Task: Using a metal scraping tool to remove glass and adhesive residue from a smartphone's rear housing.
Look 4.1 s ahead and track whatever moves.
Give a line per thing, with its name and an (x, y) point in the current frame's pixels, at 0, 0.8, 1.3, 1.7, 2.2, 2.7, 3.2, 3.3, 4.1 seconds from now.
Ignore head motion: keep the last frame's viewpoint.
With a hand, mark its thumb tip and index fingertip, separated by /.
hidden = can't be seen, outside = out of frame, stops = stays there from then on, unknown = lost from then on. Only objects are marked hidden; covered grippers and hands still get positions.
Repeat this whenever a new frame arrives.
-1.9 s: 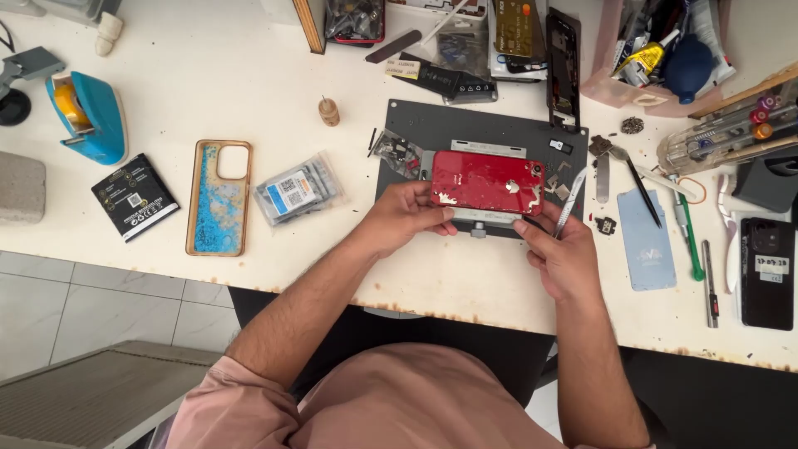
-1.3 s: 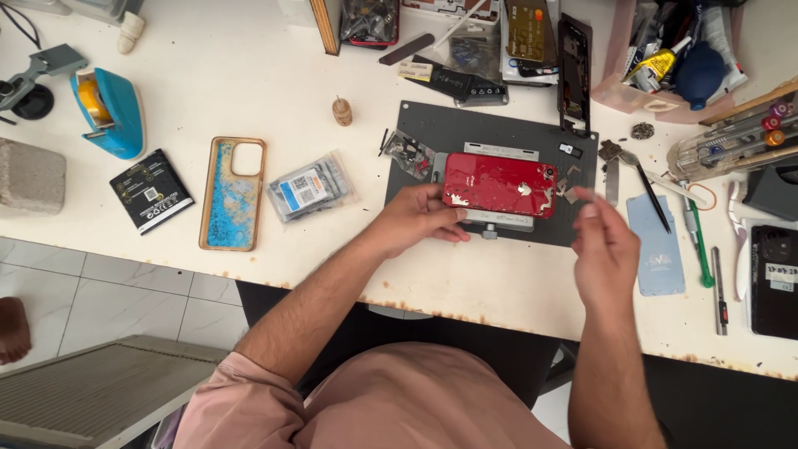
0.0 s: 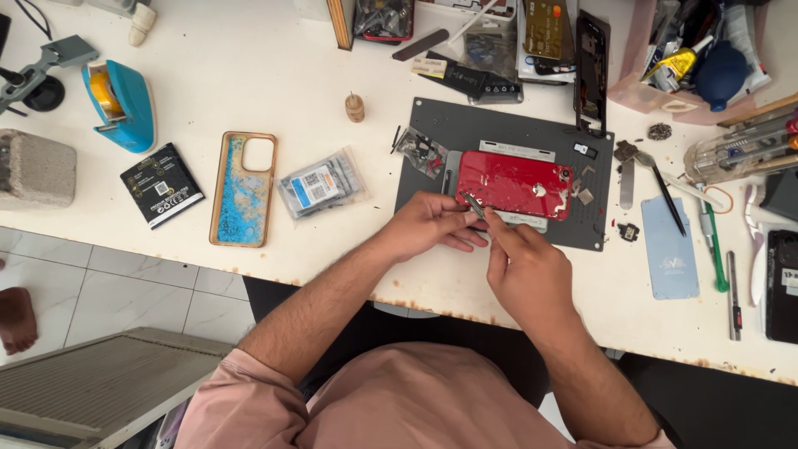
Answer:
right hand: (499, 235)/(485, 216) (501, 232)/(487, 215) (499, 232)/(488, 216) (502, 234)/(490, 216) (510, 235)/(498, 217) (511, 240)/(499, 223) (518, 246)/(501, 223) (516, 248)/(497, 222) (518, 244)/(498, 216)

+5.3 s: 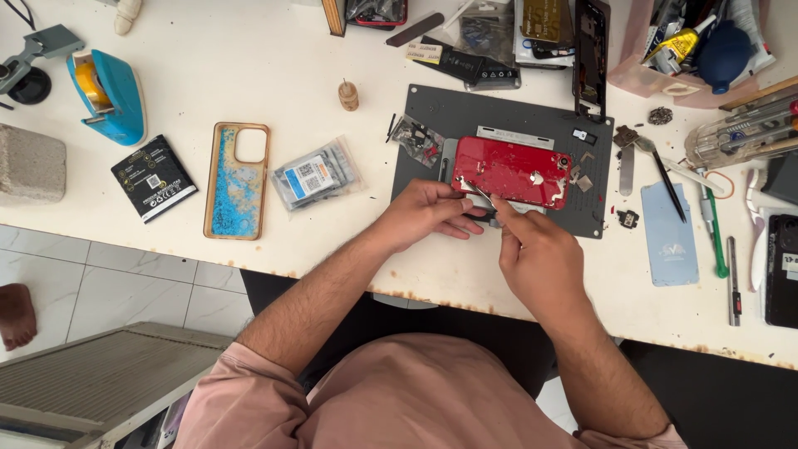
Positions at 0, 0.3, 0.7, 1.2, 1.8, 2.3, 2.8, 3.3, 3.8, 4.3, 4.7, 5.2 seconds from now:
metal scraping tool: (486, 197) (497, 198) (504, 195) (548, 214) (581, 258) (589, 226) (562, 248) (550, 240) (567, 195) (395, 134) (481, 112) (498, 197)
left hand: (473, 205)/(475, 208) (473, 204)/(475, 208) (474, 204)/(477, 207) (472, 206)/(476, 207) (463, 201)/(468, 211) (472, 201)/(476, 206) (473, 203)/(477, 204) (471, 204)/(475, 204) (467, 218)/(472, 235) (467, 216)/(476, 217) (474, 206)/(471, 220) (475, 202)/(474, 208)
right hand: (508, 221)/(493, 202) (520, 223)/(504, 203) (525, 219)/(512, 200) (555, 226)/(548, 210) (599, 271)/(591, 260) (588, 240)/(594, 229) (546, 243)/(548, 235) (544, 244)/(546, 234) (538, 187)/(542, 187) (419, 135)/(427, 139) (469, 120)/(471, 98) (512, 216)/(508, 197)

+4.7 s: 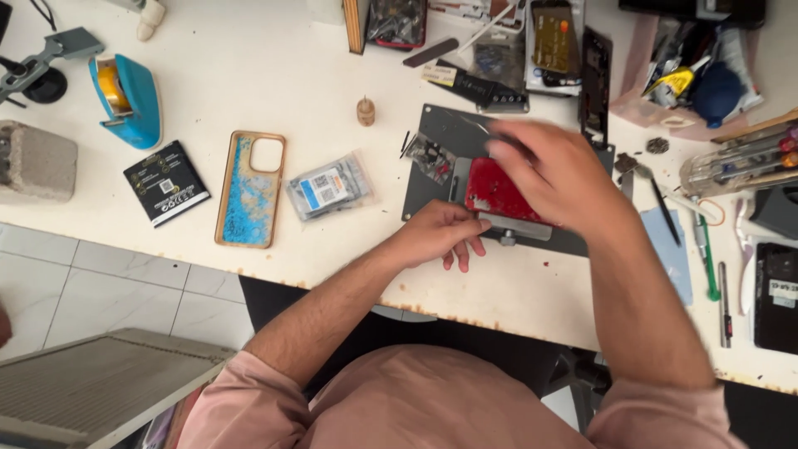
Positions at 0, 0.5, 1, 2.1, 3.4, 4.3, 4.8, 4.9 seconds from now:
metal scraping tool: (501, 138) (510, 218) (500, 216) (493, 216) (496, 217) (491, 215) (502, 216) (504, 217)
right hand: (491, 146)/(491, 125) (523, 237)/(519, 219) (518, 233)/(513, 220) (512, 239)/(501, 224) (516, 241)/(505, 224) (510, 243)/(500, 219) (523, 244)/(511, 225) (524, 243)/(515, 224)

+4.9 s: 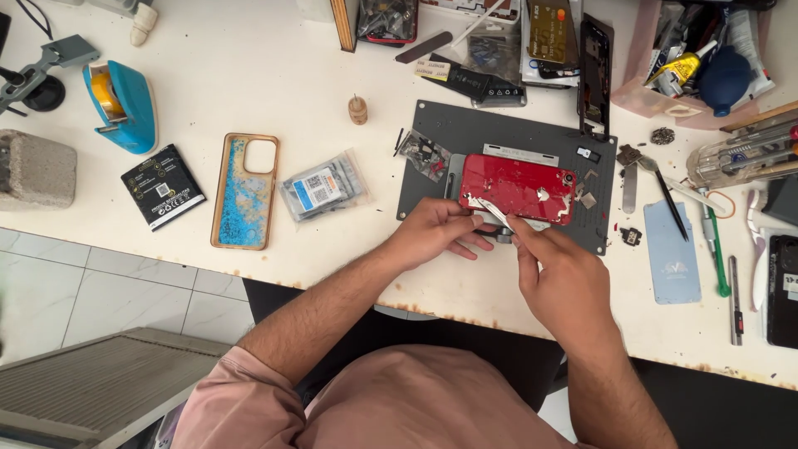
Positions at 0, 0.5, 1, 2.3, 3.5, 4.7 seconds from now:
right hand: (520, 241)/(511, 222) (510, 236)/(499, 219) (509, 242)/(493, 217) (508, 238)/(497, 215) (521, 242)/(509, 226) (522, 246)/(501, 220)

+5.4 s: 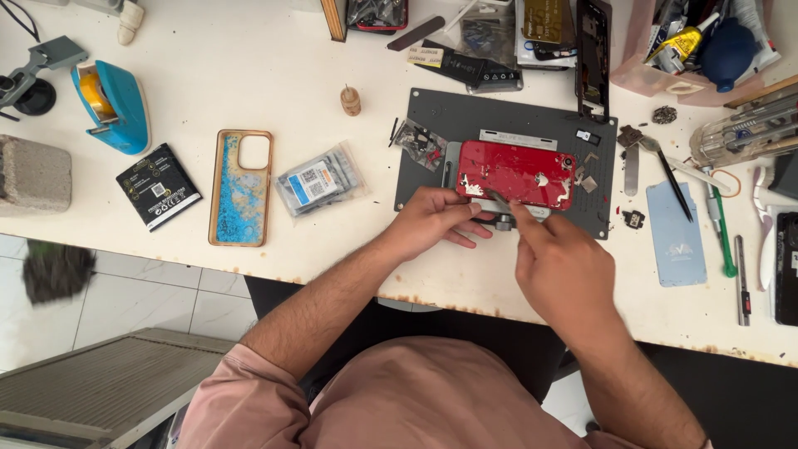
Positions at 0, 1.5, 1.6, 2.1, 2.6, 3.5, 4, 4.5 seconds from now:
metal scraping tool: (505, 203) (511, 216) (513, 216) (508, 212) (508, 212) (507, 210) (515, 212) (526, 213)
left hand: (481, 208)/(484, 213) (483, 207)/(486, 213) (482, 208)/(485, 213) (482, 208)/(486, 211) (482, 208)/(487, 211) (482, 207)/(486, 212) (471, 203)/(474, 205) (475, 246)/(481, 237)
right hand: (533, 234)/(515, 209) (536, 241)/(524, 227) (536, 237)/(526, 225) (533, 233)/(520, 221) (534, 232)/(519, 220) (530, 233)/(518, 219) (535, 231)/(526, 219) (543, 232)/(536, 219)

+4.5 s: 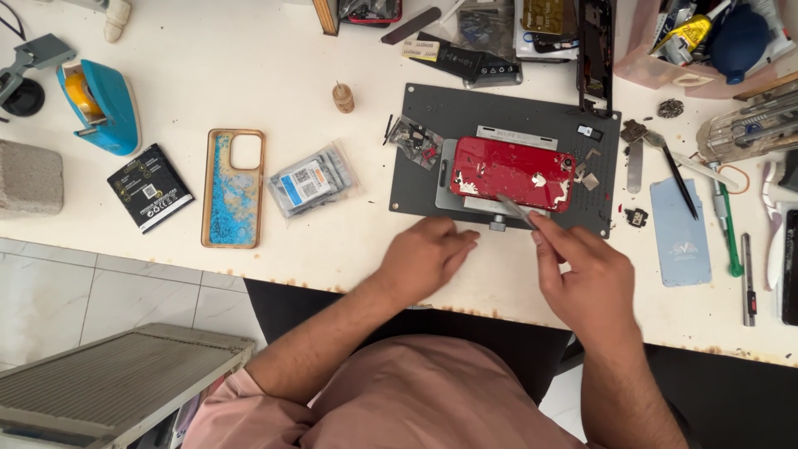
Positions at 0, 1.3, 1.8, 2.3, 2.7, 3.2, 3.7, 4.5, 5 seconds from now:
metal scraping tool: (521, 215) (503, 213) (501, 212) (493, 209) (493, 207) (495, 208) (493, 208) (486, 204) (485, 203)
left hand: (470, 248)/(476, 238) (471, 206)/(479, 215) stops
right hand: (539, 234)/(532, 221) (528, 235)/(517, 224) (529, 236)/(515, 225) (523, 241)/(502, 221) (527, 240)/(504, 219) (525, 241)/(506, 220) (522, 239)/(503, 217) (515, 237)/(495, 211) (510, 234)/(493, 208)

